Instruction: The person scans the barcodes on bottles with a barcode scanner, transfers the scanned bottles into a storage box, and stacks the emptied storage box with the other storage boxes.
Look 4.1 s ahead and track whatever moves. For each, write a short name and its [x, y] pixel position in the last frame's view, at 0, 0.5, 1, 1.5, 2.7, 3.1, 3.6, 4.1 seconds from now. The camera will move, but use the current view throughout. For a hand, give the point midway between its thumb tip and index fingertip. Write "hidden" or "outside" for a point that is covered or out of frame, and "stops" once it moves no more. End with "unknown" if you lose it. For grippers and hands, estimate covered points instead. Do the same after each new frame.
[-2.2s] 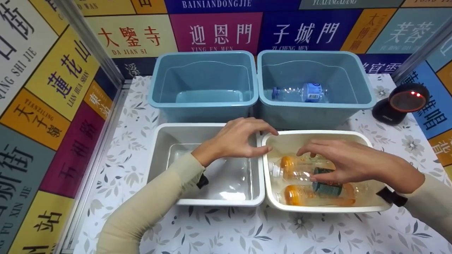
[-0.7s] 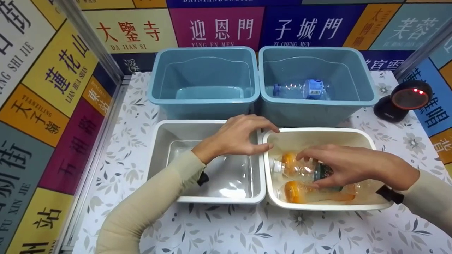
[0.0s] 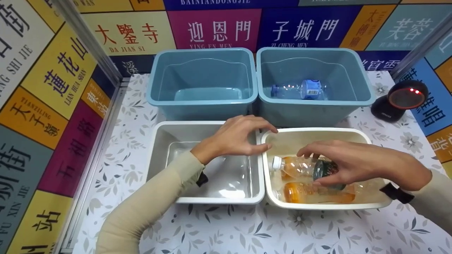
clear water bottle with green label and white cap: [324, 173] [331, 165] [337, 156] [342, 150] [352, 138] [355, 135] [362, 135] [370, 133]
right hand: [310, 166] [316, 157] [323, 146] [327, 141] [338, 131] [342, 129] [350, 127] [358, 123]

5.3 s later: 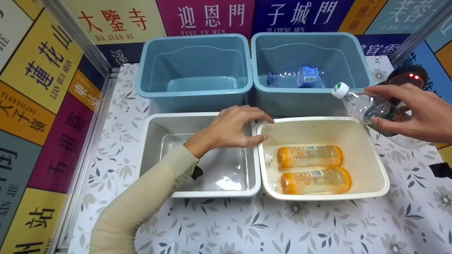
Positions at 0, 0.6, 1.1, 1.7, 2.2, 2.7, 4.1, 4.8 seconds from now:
clear water bottle with green label and white cap: [385, 116] [388, 114] [394, 112] [397, 108] [400, 105] [403, 102] [407, 94] [406, 95]
right hand: [370, 105] [376, 101] [384, 93] [390, 89] [396, 84] [400, 81] [413, 72] [414, 72]

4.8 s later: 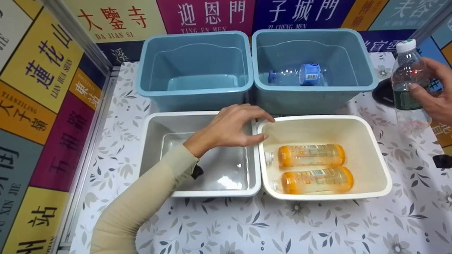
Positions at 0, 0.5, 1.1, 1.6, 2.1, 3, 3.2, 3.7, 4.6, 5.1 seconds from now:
clear water bottle with green label and white cap: [411, 93] [417, 90] [419, 86] [415, 82] [406, 79] [384, 70] [376, 69] [365, 65] [342, 64] [334, 63]
right hand: [419, 69] [420, 69] [417, 70] [411, 69] [399, 68] [373, 64] [367, 64] [355, 61] [332, 60] [324, 61]

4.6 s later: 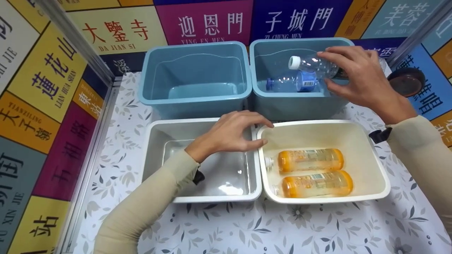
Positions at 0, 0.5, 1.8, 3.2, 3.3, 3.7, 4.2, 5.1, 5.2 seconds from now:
clear water bottle with green label and white cap: [336, 71] [329, 70] [320, 74] [292, 88] [292, 88] hidden hidden hidden hidden
right hand: [327, 67] [319, 68] [312, 71] [302, 78] [302, 79] [304, 79] [309, 79] [323, 78] [323, 79]

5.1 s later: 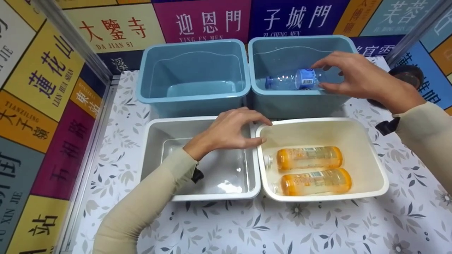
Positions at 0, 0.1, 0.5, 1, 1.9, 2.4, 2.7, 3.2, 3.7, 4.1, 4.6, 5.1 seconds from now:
right hand: [321, 76] [322, 77] [322, 83] [324, 102] [319, 126] [318, 132] [317, 134] [313, 138] [306, 145] [302, 148] [299, 150] [296, 155]

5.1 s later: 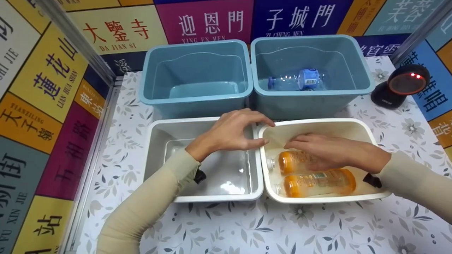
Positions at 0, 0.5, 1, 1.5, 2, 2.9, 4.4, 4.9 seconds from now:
orange-labelled drink bottle with white cap: [307, 161] [308, 161] [308, 160] [310, 157] [311, 154] [318, 145] [332, 128] [335, 125]
right hand: [299, 156] [298, 160] [301, 157] [303, 153] [304, 151] [311, 143] [326, 125] [330, 123]

